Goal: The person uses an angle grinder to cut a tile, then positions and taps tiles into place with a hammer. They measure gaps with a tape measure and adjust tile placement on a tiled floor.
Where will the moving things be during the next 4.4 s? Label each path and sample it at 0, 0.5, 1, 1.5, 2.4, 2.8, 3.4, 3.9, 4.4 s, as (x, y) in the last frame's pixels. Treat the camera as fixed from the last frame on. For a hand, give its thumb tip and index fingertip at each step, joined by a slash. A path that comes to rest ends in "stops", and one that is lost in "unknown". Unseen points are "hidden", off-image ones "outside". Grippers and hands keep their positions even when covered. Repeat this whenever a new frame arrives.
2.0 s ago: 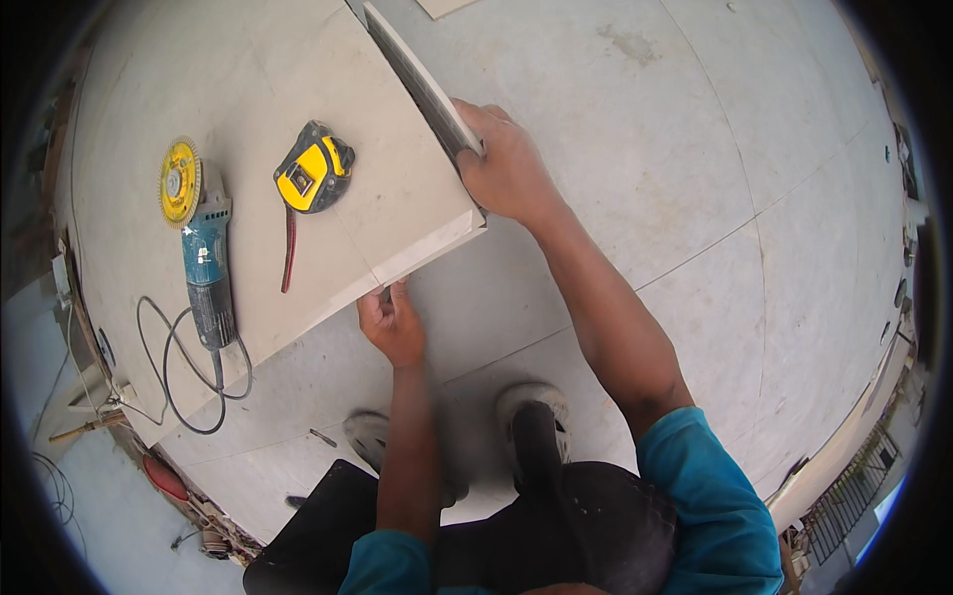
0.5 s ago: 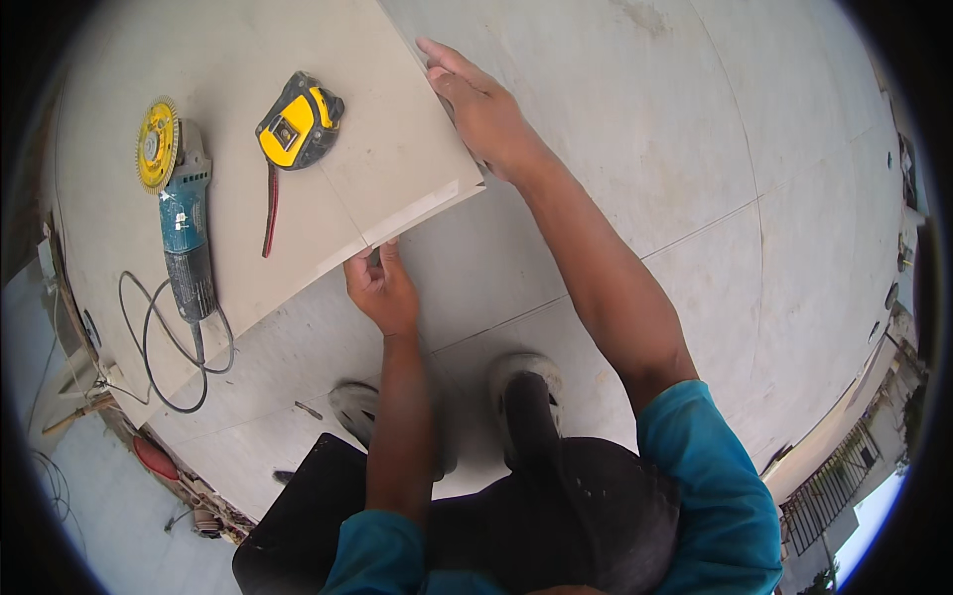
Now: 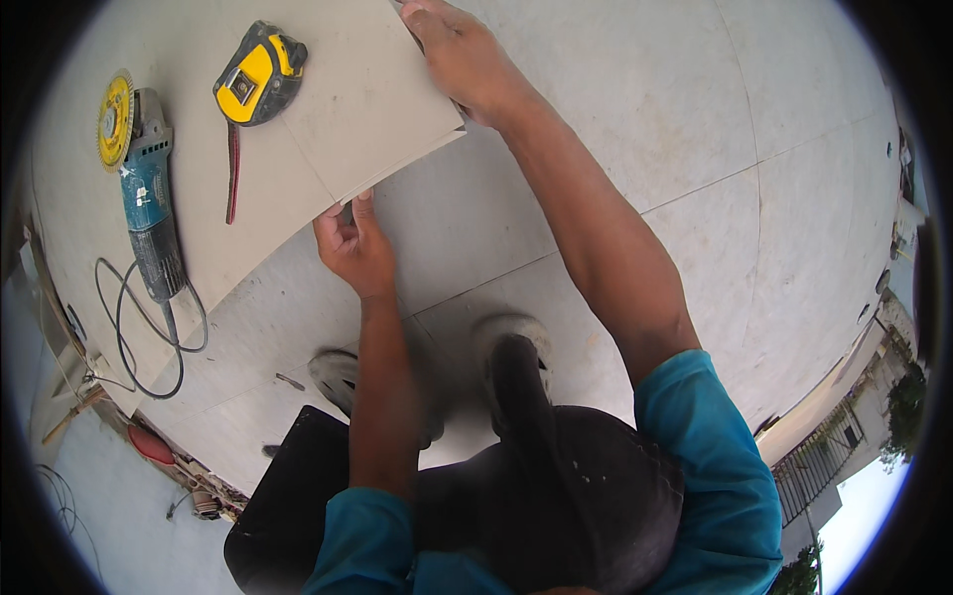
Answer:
small rectangular beige tile: (402, 161) (371, 188) (397, 166) (402, 158) (415, 141) (427, 136) (441, 134) (440, 141) (422, 171)
long beige tile strip: (418, 42) (419, 55) (423, 56) (421, 45) hidden hidden hidden hidden (451, 90)
left hand: (355, 194)/(348, 189) (359, 194)/(350, 191) (353, 196)/(352, 187) (358, 194)/(348, 187) (390, 168)/(361, 175) (390, 162)/(376, 160) (418, 144)/(375, 155) (407, 164)/(393, 154) (386, 195)/(367, 191)
right hand: (409, 13)/(392, 1) (417, 8)/(382, 3) (418, 13)/(387, 5) (408, 12)/(389, 1) (417, 37)/(420, 17) (432, 30)/(465, 30) (442, 20)/(448, 30) (464, 21)/(443, 26) (464, 128)/(422, 51)

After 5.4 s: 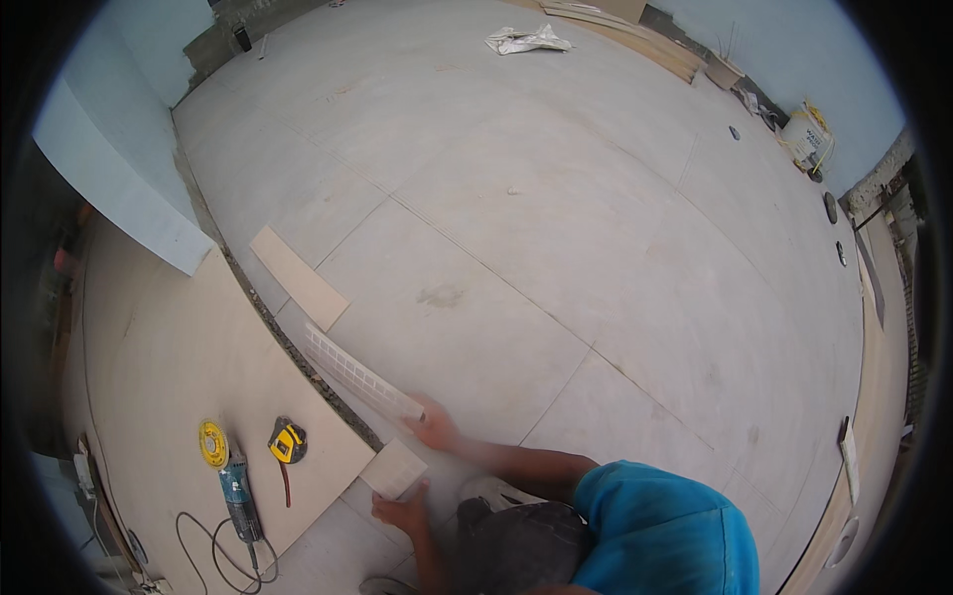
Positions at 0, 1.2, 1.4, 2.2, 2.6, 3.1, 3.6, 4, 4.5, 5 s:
long beige tile strip: (362, 378) (390, 372) (389, 374) (279, 295) stops
left hand: (424, 484)/(375, 489) (406, 490)/(401, 495) (361, 493)/(370, 487) (389, 529)/(394, 524) outside (274, 383)/(260, 431) outside outside outside outside
right hand: (402, 416)/(400, 395) (430, 419)/(441, 371) (448, 415)/(451, 380) (553, 434)/(564, 412) outside/(585, 591) (670, 94)/(670, 107) (620, 34)/(629, 40) outside outside outside

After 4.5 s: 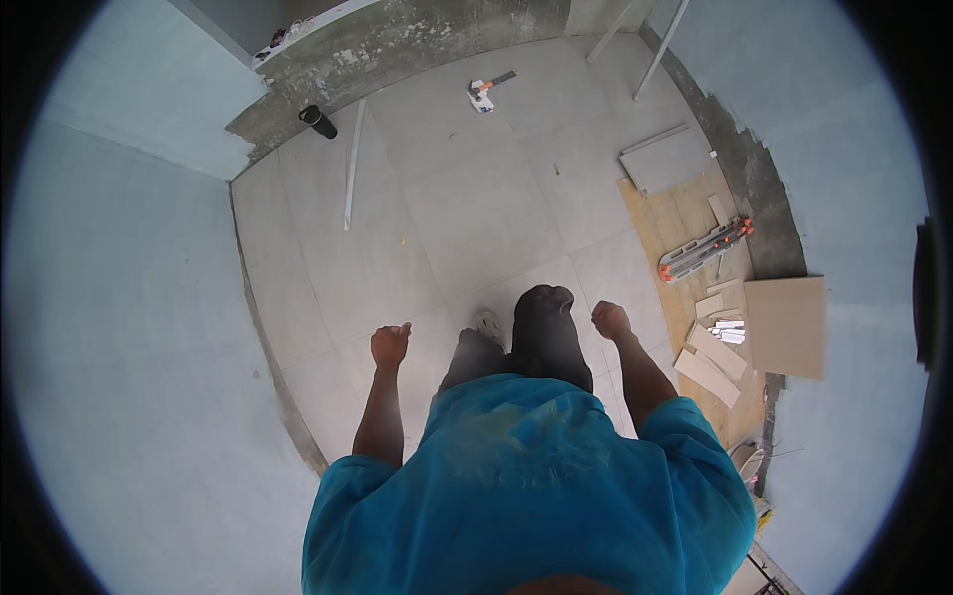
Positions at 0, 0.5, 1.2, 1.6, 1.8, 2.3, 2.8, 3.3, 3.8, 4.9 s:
claw hammer with orange and black handle: (491, 85) (491, 85) (493, 87) (501, 97) (503, 83) (516, 197) (543, 393) (532, 450) (652, 547) (686, 575)
left hand: (410, 326)/(406, 337) (449, 170)/(435, 166) (449, 107)/(440, 101) (441, 112)/(436, 108) (436, 116)/(436, 111) (456, 94)/(454, 93) (566, 183)/(561, 179) (743, 373)/(741, 363) (730, 424)/(730, 417) (744, 481)/(740, 478)
right hand: (594, 316)/(597, 314) (562, 150)/(559, 149) (488, 96)/(485, 93) (492, 109)/(490, 104) (491, 96)/(489, 92) (504, 194)/(507, 194) (551, 374)/(547, 376) (539, 438)/(523, 435) (652, 536)/(640, 538) (683, 566)/(679, 572)

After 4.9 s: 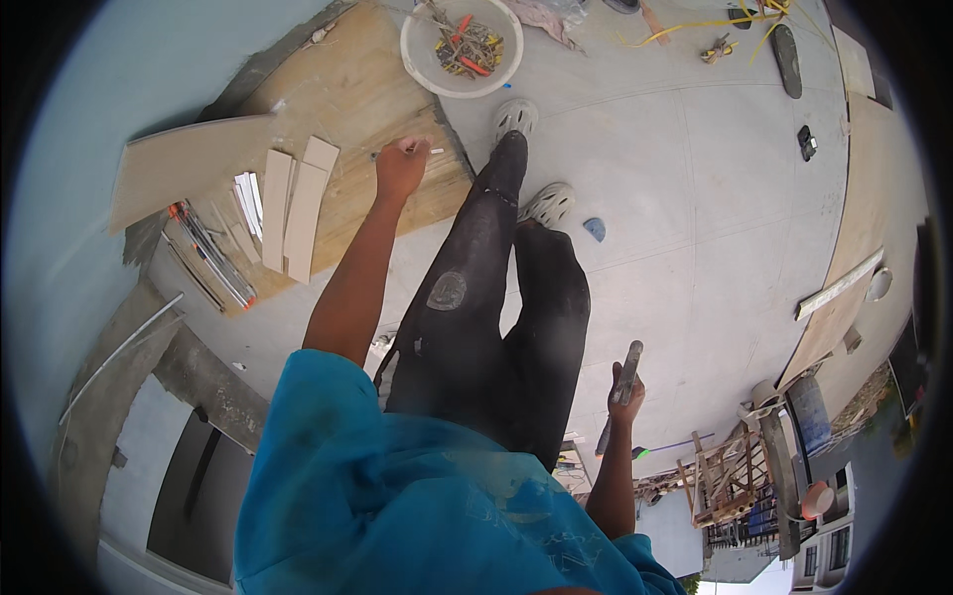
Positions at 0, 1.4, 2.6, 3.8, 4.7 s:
claw hammer with orange and black handle: (621, 394) (550, 452) (546, 435) (600, 489) (604, 443)
thin metal rod: hidden (449, 86) (701, 451) (639, 498) (585, 441)
left hand: (426, 139)/(424, 144) (436, 85)/(427, 95) (697, 454)/(694, 448) (644, 500)/(647, 499) (585, 443)/(586, 438)
right hand: (616, 362)/(617, 381) (547, 411)/(565, 398) (554, 435)/(548, 428) (594, 489)/(596, 487) (596, 442)/(598, 439)

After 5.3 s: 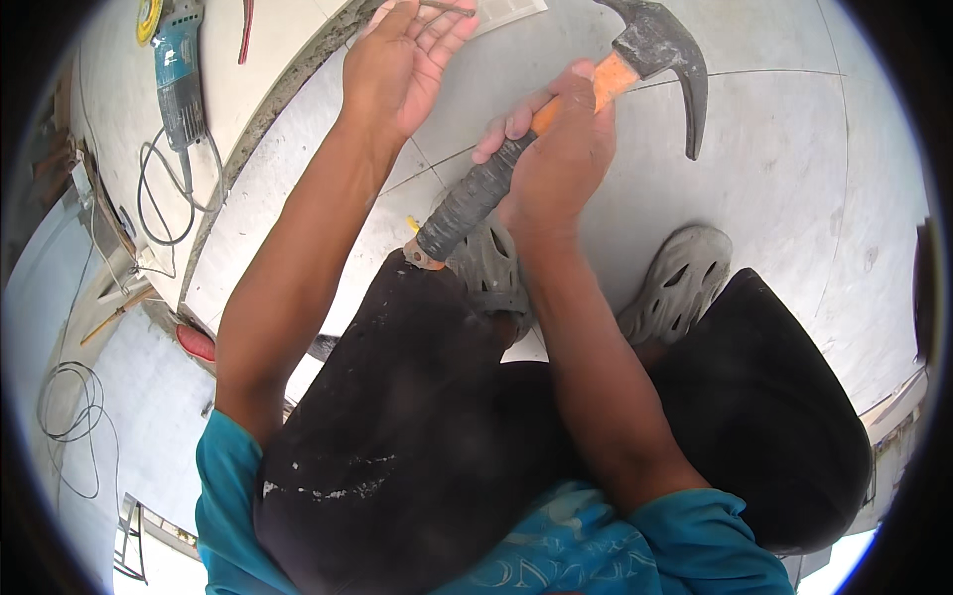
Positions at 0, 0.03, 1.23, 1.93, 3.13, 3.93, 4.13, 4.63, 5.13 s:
small rectangular beige tile: (506, 10) (506, 10) (506, 10) (506, 10) (506, 10) (506, 10) (506, 10) (503, 3) (510, 37)
claw hammer with orange and black handle: (548, 122) (547, 124) (489, 140) (482, 138) (589, 126) (784, 118) (796, 109) (774, 112) (771, 112)
thin metal rod: (444, 6) (448, 5) hidden hidden (362, 62) hidden hidden hidden hidden
left hand: (405, 3)/outside (407, 1)/outside outside outside (390, 38)/(393, 40) (458, 68)/(431, 20) (456, 68)/(414, 25) (492, 63)/(453, 4) (487, 87)/(472, 32)
right hand: (582, 67)/(550, 92) (578, 70)/(545, 94) (498, 77)/(471, 122) (484, 80)/(468, 114) (596, 70)/(580, 96) (779, 69)/(789, 94) (781, 69)/(800, 93) (757, 76)/(781, 91) (758, 79)/(780, 90)

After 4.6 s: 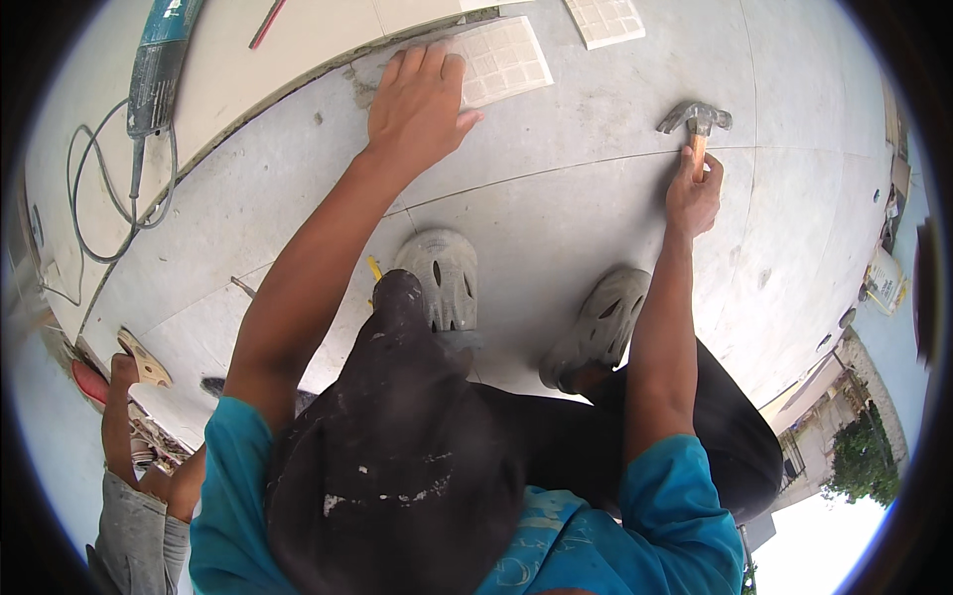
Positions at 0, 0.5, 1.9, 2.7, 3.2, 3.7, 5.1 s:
small rectangular beige tile: (496, 62) (501, 97) (497, 113) (454, 31) (455, 28) (513, 12) (481, 34)
left hand: (476, 117)/(457, 53) (483, 143)/(471, 86) (458, 107)/(447, 120) (404, 52)/(387, 58) (404, 50)/(387, 59) (409, 42)/(393, 50) (408, 56)/(417, 62)
right hand: (685, 147)/(700, 158) (685, 150)/(700, 157) (566, 126)/(575, 113) (511, 29)/(525, 23) (512, 27)/(522, 19) (519, 17)/(529, 16) (537, 32)/(541, 24)

